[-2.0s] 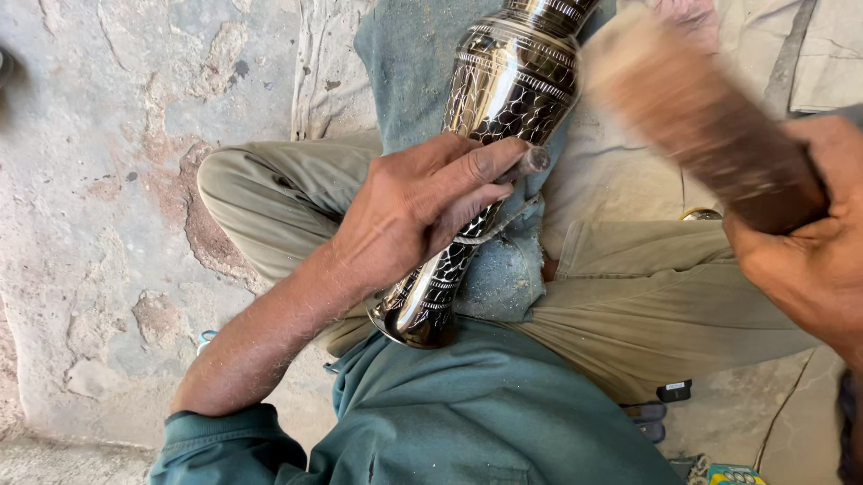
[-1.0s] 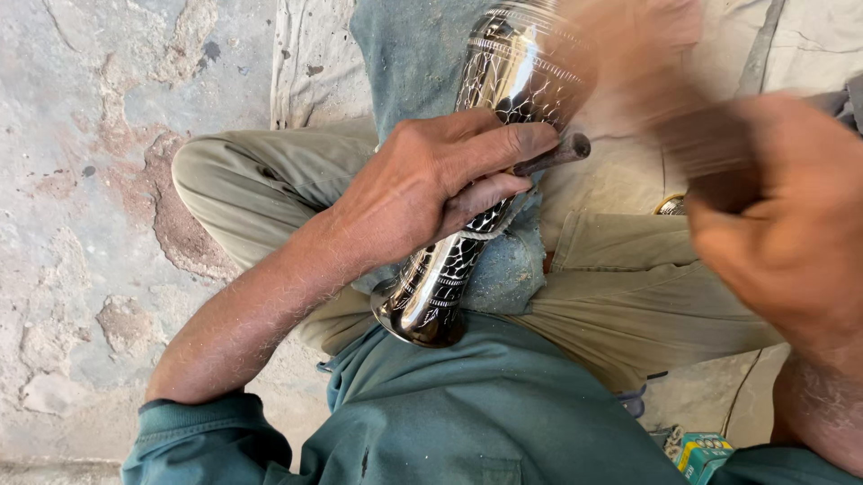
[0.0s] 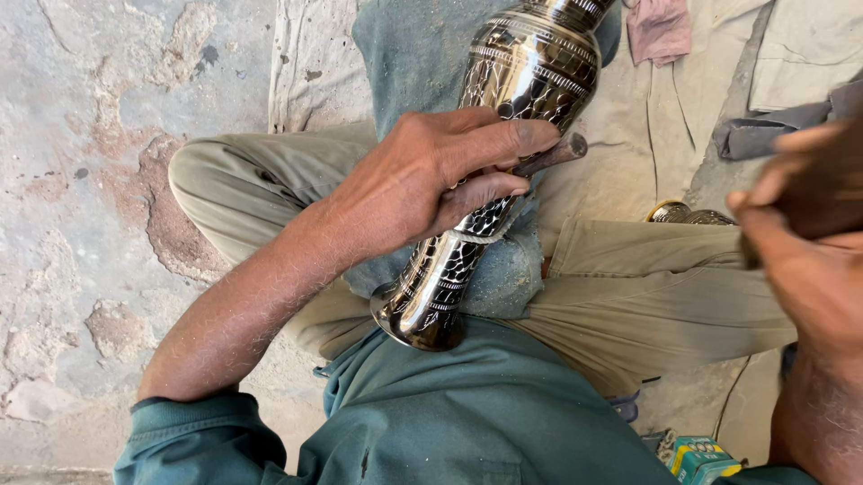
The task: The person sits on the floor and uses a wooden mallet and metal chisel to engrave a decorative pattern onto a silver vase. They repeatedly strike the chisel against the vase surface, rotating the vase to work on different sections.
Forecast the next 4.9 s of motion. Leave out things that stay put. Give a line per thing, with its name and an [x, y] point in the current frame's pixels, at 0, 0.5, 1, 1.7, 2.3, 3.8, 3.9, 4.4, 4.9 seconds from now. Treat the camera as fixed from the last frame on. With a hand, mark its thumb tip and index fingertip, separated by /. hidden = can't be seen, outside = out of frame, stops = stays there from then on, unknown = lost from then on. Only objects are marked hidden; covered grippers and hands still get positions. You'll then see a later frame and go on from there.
wooden mallet: [820, 182] [715, 132] [760, 119] [840, 148] [819, 129] [778, 169] [684, 140] [660, 156] [752, 126]
metal chisel: [550, 156] [548, 156] [546, 154] [552, 152] [544, 155] [517, 143] [518, 141] [507, 146] [526, 149]
left hand: [525, 189]/[553, 134] [523, 189]/[547, 137] [521, 187]/[547, 132] [522, 188]/[548, 130] [519, 189]/[541, 137] [498, 177]/[528, 120] [494, 176]/[525, 124] [495, 175]/[524, 119] [502, 175]/[534, 126]
right hand: [735, 189]/[765, 147] [741, 204]/[756, 170] [741, 192]/[767, 150] [755, 189]/[779, 152] [747, 209]/[763, 180] [713, 199]/[718, 186] [715, 201]/[720, 187] [714, 185]/[726, 168] [682, 190]/[700, 172]

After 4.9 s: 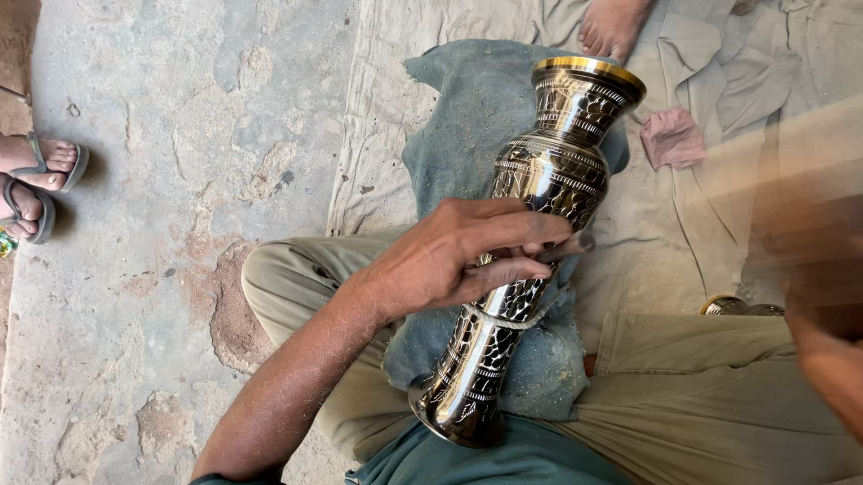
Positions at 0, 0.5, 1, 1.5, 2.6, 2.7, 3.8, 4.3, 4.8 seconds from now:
wooden mallet: [802, 222] [808, 187] outside outside [765, 200] outside [835, 203] [847, 330] [794, 169]
metal chisel: [564, 249] [541, 191] [553, 154] [604, 179] [607, 175] [608, 172] [586, 136] [629, 167] [620, 165]
left hand: [543, 275]/[569, 229] [535, 232]/[541, 170] [549, 198]/[557, 134] [579, 209]/[612, 148] [579, 211]/[618, 153] [580, 212]/[619, 151] [574, 189]/[595, 122] [594, 204]/[625, 138] [589, 210]/[626, 141]
right hand: [741, 288]/[758, 270] [688, 272]/[711, 260] [763, 281]/[786, 246] [809, 245]/[825, 235] [772, 304]/[798, 272] [764, 306]/[793, 278] [739, 267]/[749, 261] [795, 262]/[813, 267] [789, 274]/[807, 262]

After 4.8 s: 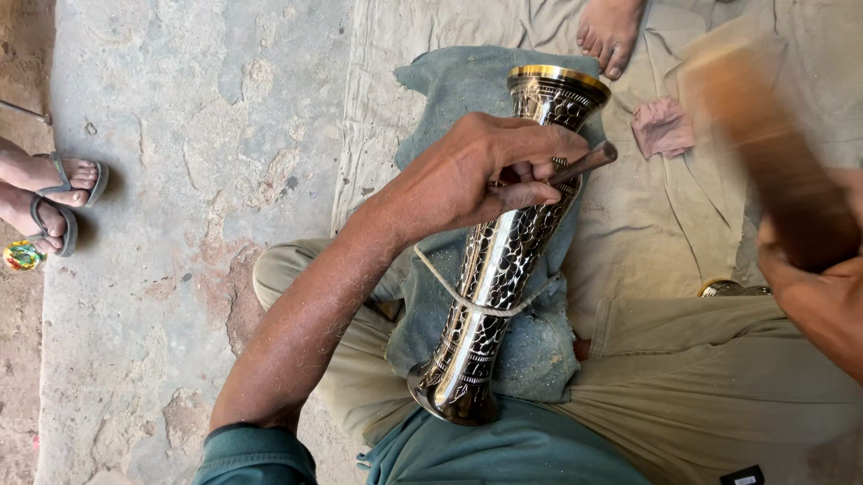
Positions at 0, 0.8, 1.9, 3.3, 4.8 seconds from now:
wooden mallet: [771, 155] [838, 187] [844, 165] [837, 214] [822, 247]
metal chisel: [583, 164] [582, 160] [580, 160] [622, 158] [621, 158]
left hand: [558, 205]/[587, 142] [558, 199]/[585, 136] [553, 201]/[581, 139] [591, 186]/[632, 130] [593, 190]/[618, 142]
right hand: [770, 256]/[788, 244] [770, 220]/[771, 220] [764, 221]/[782, 229] [741, 279]/[757, 276] [739, 257]/[755, 275]

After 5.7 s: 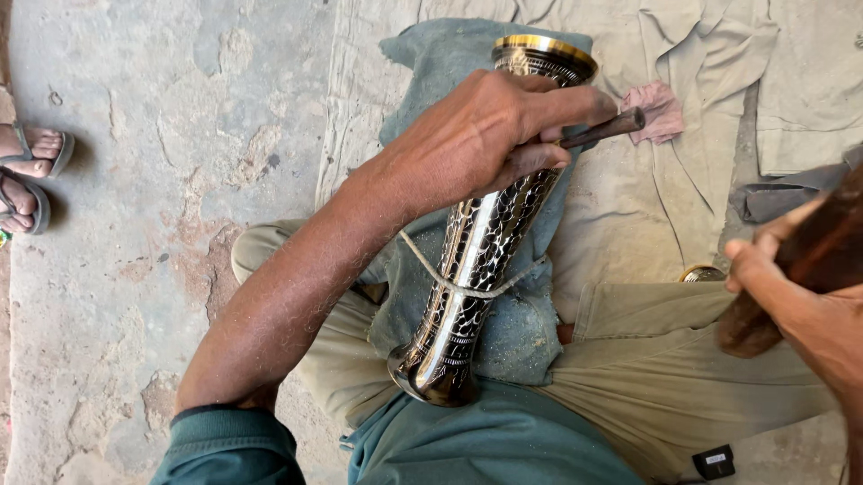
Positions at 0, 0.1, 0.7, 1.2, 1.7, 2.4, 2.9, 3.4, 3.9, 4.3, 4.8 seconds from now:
wooden mallet: [806, 256] [723, 177] [778, 169] [705, 213] [778, 189] [730, 196] [829, 186] [727, 193] [831, 189] [831, 180] [733, 181]
metal chisel: [601, 131] [600, 129] [600, 132] [611, 123] [618, 136] [616, 133] stops
left hand: [570, 164]/[604, 105] [569, 167]/[603, 104] [567, 163]/[609, 105] [577, 158]/[610, 106] [575, 159]/[624, 103] [574, 155]/[625, 99] [576, 149]/[625, 98] [571, 153]/[620, 100] [571, 154]/[622, 95] [572, 154]/[619, 96] [578, 150]/[632, 87]
right hand: [726, 251]/[745, 263] [703, 266]/[738, 254] [717, 268]/[751, 245] [666, 269]/[683, 245] [727, 270]/[761, 240] [694, 270]/[728, 260] [729, 249]/[762, 226] [700, 270]/[735, 247] [740, 232]/[767, 217] [739, 232]/[764, 209] [714, 277]/[742, 252]

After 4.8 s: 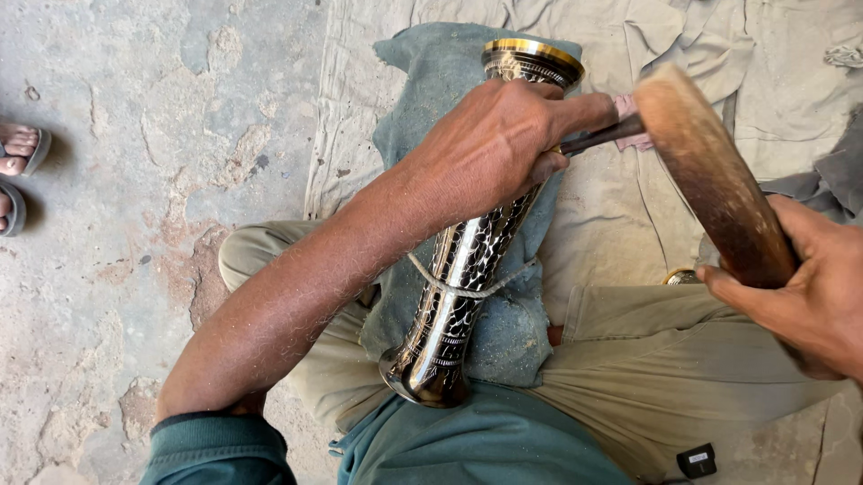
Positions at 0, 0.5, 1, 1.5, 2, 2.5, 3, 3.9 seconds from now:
engraved silver vase: [483, 226] [483, 226] [483, 226] [483, 226] [483, 226] [483, 226] [499, 218] [500, 228]
wooden mallet: [715, 186] [793, 172] [733, 182] [764, 185] [807, 267] [539, 371] [527, 357] [694, 343]
metal chisel: [600, 136] [601, 133] [598, 134] [599, 139] [599, 141] [395, 242] [413, 318] [508, 179]
left hand: [567, 154]/[619, 93] [565, 158]/[612, 102] [566, 163]/[609, 101] [563, 167]/[611, 110] [568, 166]/[620, 108] [418, 276]/[406, 236] [439, 335]/[428, 312] [510, 216]/[509, 164]
right hand: [697, 279]/[723, 254] [715, 249]/[743, 221] [697, 276]/[732, 245] [710, 267]/[739, 241] [721, 261]/[737, 266] [542, 411]/[568, 383] [475, 407]/[494, 406] [586, 360]/[621, 318]

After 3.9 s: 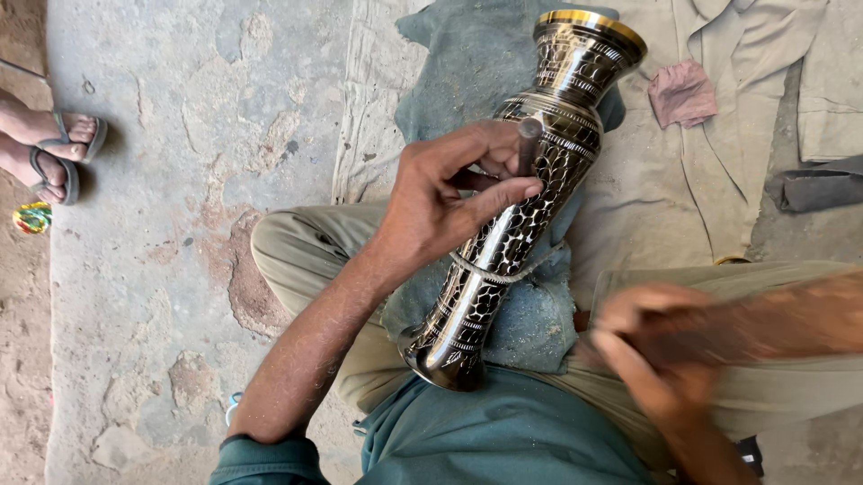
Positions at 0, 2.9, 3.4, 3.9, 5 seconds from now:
wooden mallet: [735, 330] [854, 192] [859, 187] [772, 128] [744, 130]
metal chisel: [527, 151] [570, 141] [565, 140] [556, 144] [550, 145]
left hand: [529, 190]/[528, 134] [549, 182]/[574, 121] [547, 179]/[563, 119] [545, 186]/[556, 129] [539, 187]/[554, 122]
right hand: [611, 346]/[651, 301] [770, 212]/[783, 167] [807, 207]/[801, 175] [819, 192]/[813, 162] [825, 194]/[825, 166]

